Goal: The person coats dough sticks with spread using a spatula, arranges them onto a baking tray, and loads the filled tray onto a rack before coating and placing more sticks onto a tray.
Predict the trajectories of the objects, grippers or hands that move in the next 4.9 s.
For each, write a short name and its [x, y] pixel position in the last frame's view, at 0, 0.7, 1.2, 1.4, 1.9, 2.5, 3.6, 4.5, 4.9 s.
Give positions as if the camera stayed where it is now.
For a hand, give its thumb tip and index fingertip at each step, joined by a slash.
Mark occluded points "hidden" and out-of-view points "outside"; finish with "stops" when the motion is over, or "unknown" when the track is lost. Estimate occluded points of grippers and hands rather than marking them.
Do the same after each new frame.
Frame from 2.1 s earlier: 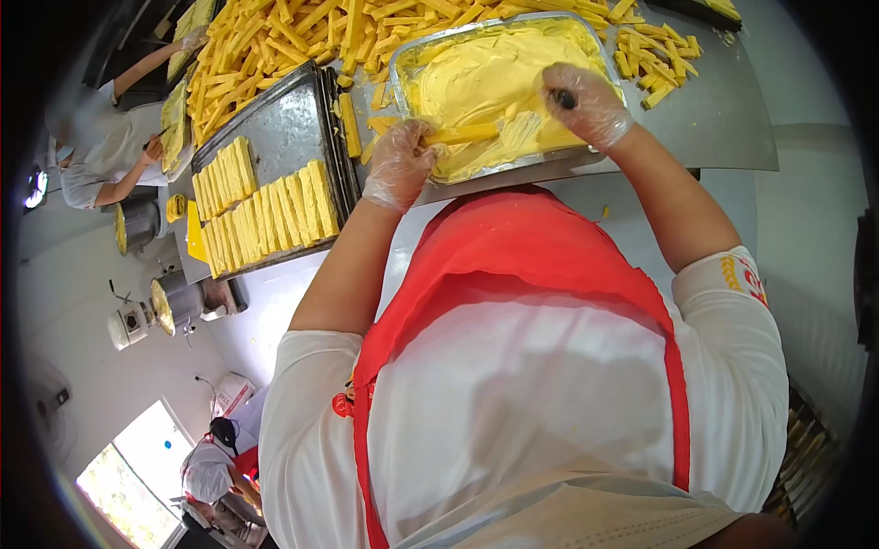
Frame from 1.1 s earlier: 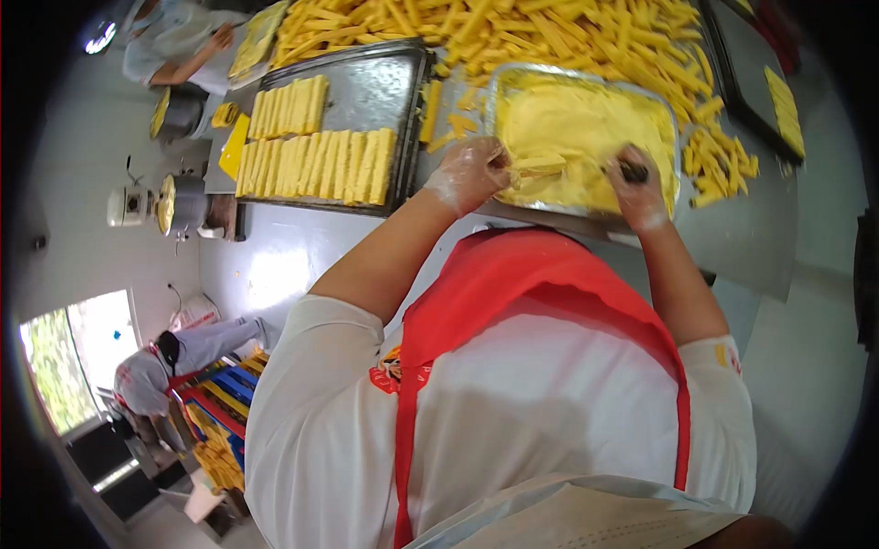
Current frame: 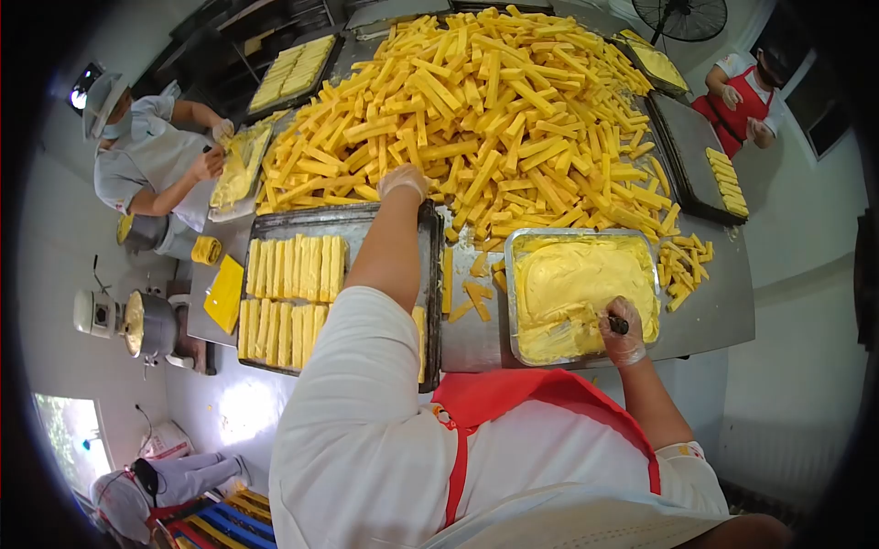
black-handled spatula: [607, 321] [603, 318] [616, 346] [621, 310] [624, 319] [617, 325] [609, 334] [636, 326] [623, 344]
yellow dough stick: hidden [474, 241] [540, 340] [552, 338] [574, 342] [543, 334] hidden [402, 298] [402, 298]
yellow dough stick: hidden hidden hidden hidden hidden hidden [485, 166] [581, 336] [574, 336]
left hand: [424, 180]/[410, 174] [461, 256]/[450, 240] [515, 348]/[514, 335] [526, 344]/[524, 330] [545, 354]/[547, 344] [510, 348]/[503, 337] [477, 194]/[464, 181] [555, 350]/[562, 336] [562, 342]/[553, 333]
right hand: [606, 318]/[611, 316] [600, 318]/[607, 317] [613, 350]/[619, 347] [621, 307]/[621, 300] [619, 311]/[625, 309] [611, 321]/[618, 324] [608, 333]/[615, 331] [631, 322]/[636, 323] [621, 343]/[630, 344]

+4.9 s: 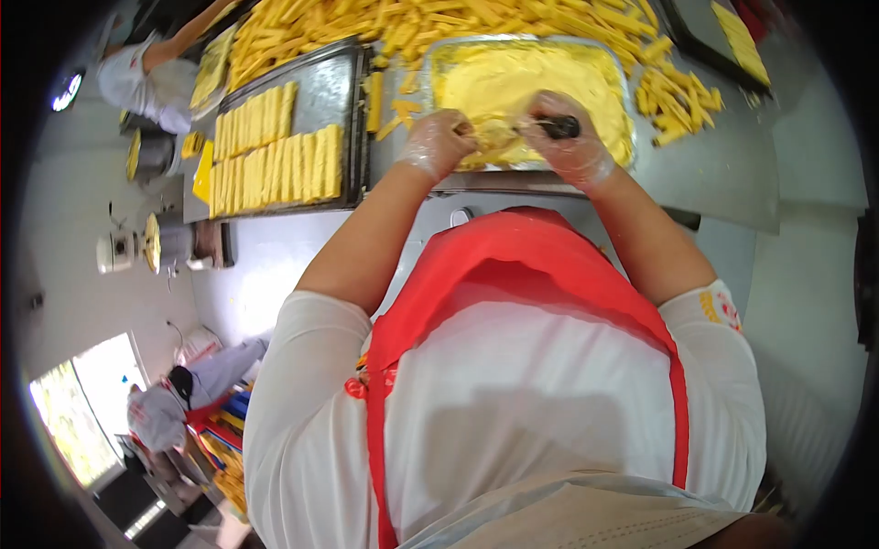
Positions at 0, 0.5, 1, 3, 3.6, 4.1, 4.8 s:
black-handled spatula: [533, 126] [570, 123] [563, 130] hidden [559, 174] stops
metal baking tray of sticks: outside outside outside [182, 116] outside [578, 548] [584, 490]
yellow dough stick: [492, 133] [288, 101] hidden hidden hidden hidden hidden
left hand: [472, 138]/[465, 131] [288, 125]/[279, 125] [305, 22]/[296, 20] [259, 311]/[260, 308] [340, 241]/[345, 239] [468, 304]/[469, 300] [545, 274]/[542, 269]
right hand: [523, 121]/[541, 125] [549, 112]/[556, 114] [540, 108]/[546, 108] [256, 77]/[240, 79] outside [545, 536]/[561, 528] [557, 474]/[561, 472]

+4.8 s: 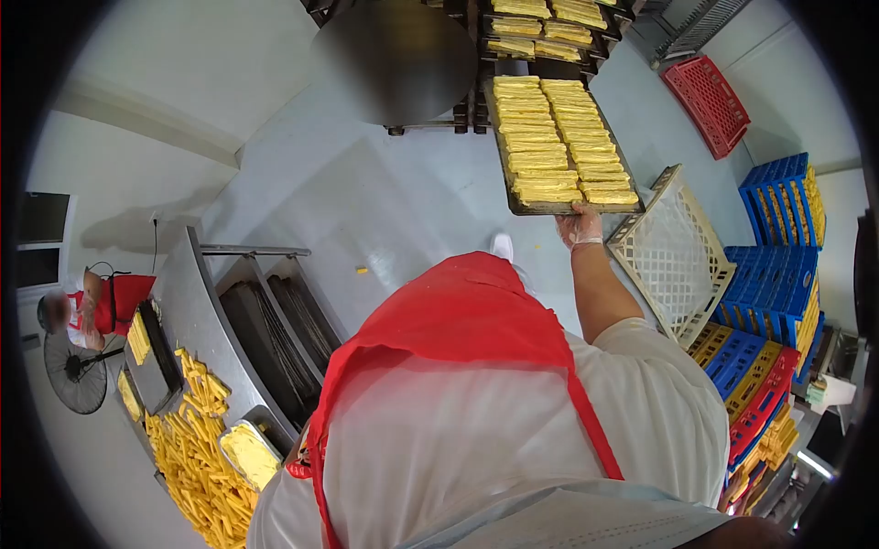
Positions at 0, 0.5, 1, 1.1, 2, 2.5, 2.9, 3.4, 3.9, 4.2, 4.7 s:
black-handled spatula: [278, 471] [278, 471] [278, 471] [278, 471] [278, 471] [278, 471] [278, 471] [264, 482] [253, 481] stops
metal baking tray of sticks: [560, 143] [543, 89] [532, 62] [532, 60] [532, 62] hidden hidden hidden hidden hidden hidden
yellow dough stick: hidden hidden hidden hidden hidden [460, 503] [319, 530] [302, 510] [297, 502] [296, 502] outside
left hand: [361, 402]/[363, 402] [373, 389]/[375, 392] [399, 407]/[401, 414] [406, 415]/[409, 422] [460, 451]/[463, 458] [455, 517]/[458, 517] outside [314, 533]/[309, 533] [304, 522]/[300, 526] [306, 525]/[302, 528] outside
right hand: [570, 202]/[569, 189] [547, 129]/[543, 124] [528, 70]/[529, 74] [513, 77]/[520, 72] [503, 87]/[506, 86] [331, 247]/[317, 252] [283, 476]/[265, 488] [264, 506]/[257, 504] [252, 506]/[249, 502] [257, 505]/[253, 500] [260, 505]/[255, 504]

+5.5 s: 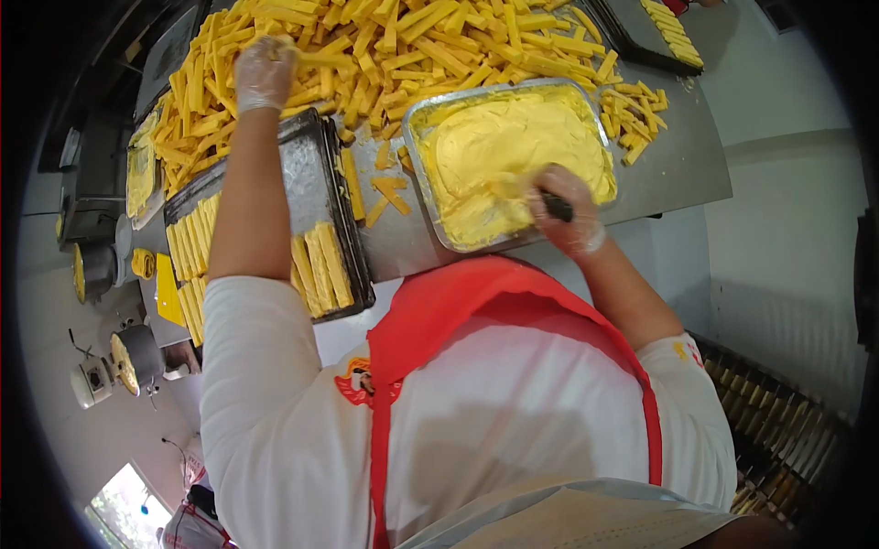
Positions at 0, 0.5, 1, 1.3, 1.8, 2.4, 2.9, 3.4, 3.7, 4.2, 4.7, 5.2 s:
black-handled spatula: [538, 198] [562, 168] [553, 162] [551, 167] [570, 170] [566, 183] [560, 178] [566, 155] [554, 160] [569, 171] [564, 179] [535, 196]
yellow dough stick: [319, 59] [492, 191] [512, 207] [505, 201] [278, 193] [280, 198] [280, 198] [280, 198] [280, 198] hidden hidden hidden
yellow dough stick: hidden hidden hidden hidden hidden hidden [477, 175] [519, 205] [515, 207] [296, 180] hidden hidden
left hand: [297, 54]/[289, 50] [476, 212]/[470, 193] [492, 232]/[496, 226] [487, 225]/[476, 213] [274, 227]/[266, 228] [376, 72]/[352, 64] [432, 188]/[433, 170] [493, 226]/[492, 212] [491, 227]/[487, 216] [315, 215]/[297, 209] [302, 94]/[292, 79] [356, 56]/[352, 33]
right hand: [528, 196]/[535, 194] [565, 179]/[575, 176] [566, 171]/[569, 171] [563, 178]/[571, 180] [563, 171]/[572, 172] [557, 179]/[564, 178] [562, 182]/[564, 178] [575, 167]/[582, 171] [567, 175]/[572, 176] [564, 174]/[575, 176] [553, 173]/[560, 174] [540, 193]/[544, 190]

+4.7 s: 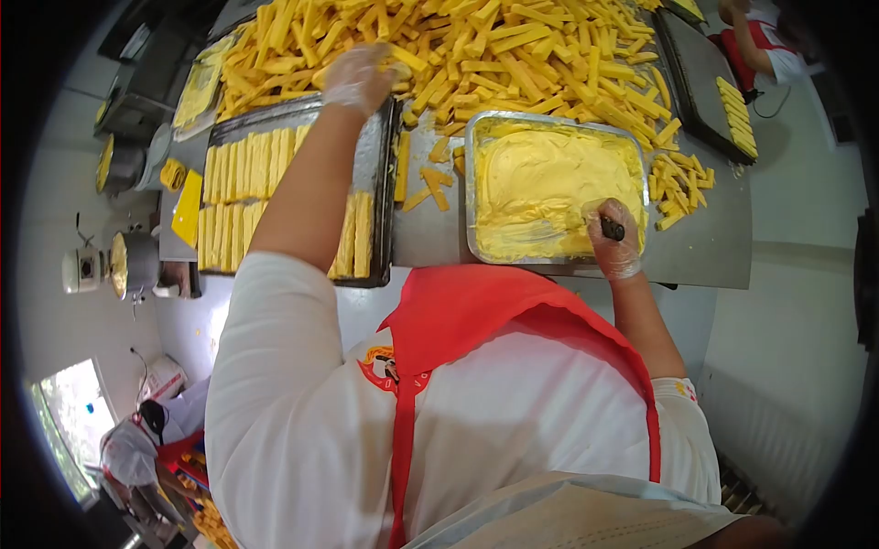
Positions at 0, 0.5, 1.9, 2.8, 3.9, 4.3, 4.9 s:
black-handled spatula: [599, 224] [601, 236] [659, 275] [602, 222] [634, 246] [668, 252] [622, 311]
yellow dough stick: hidden [451, 60] [535, 226] [354, 152] [354, 152] [354, 152] hidden
yellow dough stick: hidden hidden hidden hidden [544, 222] [562, 228] [377, 156]
left hand: [386, 67]/[380, 50] [450, 50]/[453, 27] [529, 246]/[522, 233] [358, 75]/[350, 65] [524, 229]/[523, 210] [532, 254]/[542, 246] [380, 176]/[365, 171]
right hand: [592, 215]/[599, 218] [576, 229]/[581, 227] [603, 227]/[607, 228] [594, 211]/[602, 216] [599, 211]/[607, 213] [606, 212]/[612, 214] [597, 273]/[595, 264]

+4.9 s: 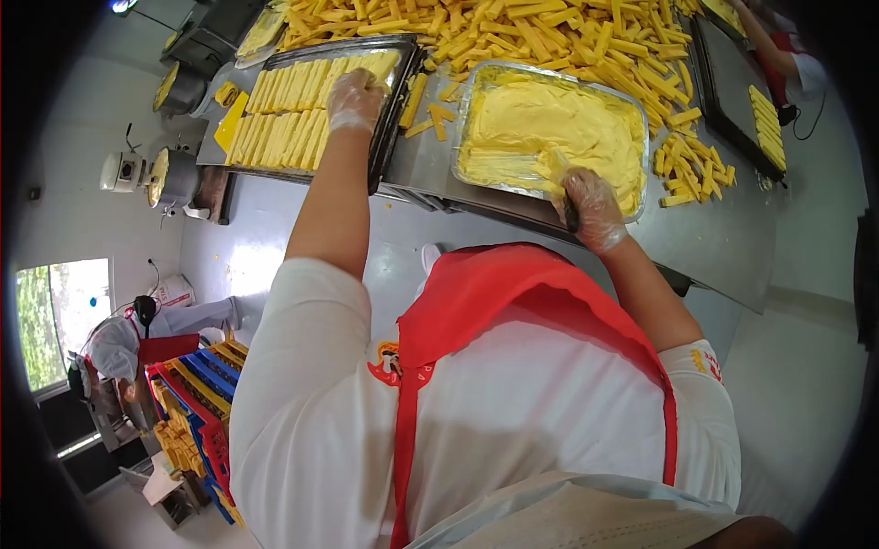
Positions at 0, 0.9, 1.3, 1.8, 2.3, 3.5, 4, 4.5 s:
black-handled spatula: [566, 200] [375, 181] [375, 181] [375, 181] hidden hidden hidden hidden
metal baking tray of sticks: [316, 113] [304, 122] [289, 123] [265, 147] [209, 218] [477, 462] [524, 468] [544, 476]
yellow dough stick: [383, 73] [365, 80] hidden hidden hidden hidden hidden hidden
left hand: [379, 83]/[369, 79] [210, 246]/[208, 241] [224, 309]/[223, 306] [222, 248]/[220, 247] [246, 181]/[245, 178] [431, 170]/[432, 163] [469, 202]/[467, 194] [429, 263]/[423, 257]
right hand: [567, 198]/[563, 184] [373, 114]/[380, 121] [334, 110]/[328, 108] [278, 188]/[276, 165] [218, 311]/[219, 287] [440, 439]/[448, 440] [504, 452]/[509, 452] [550, 476]/[548, 475]

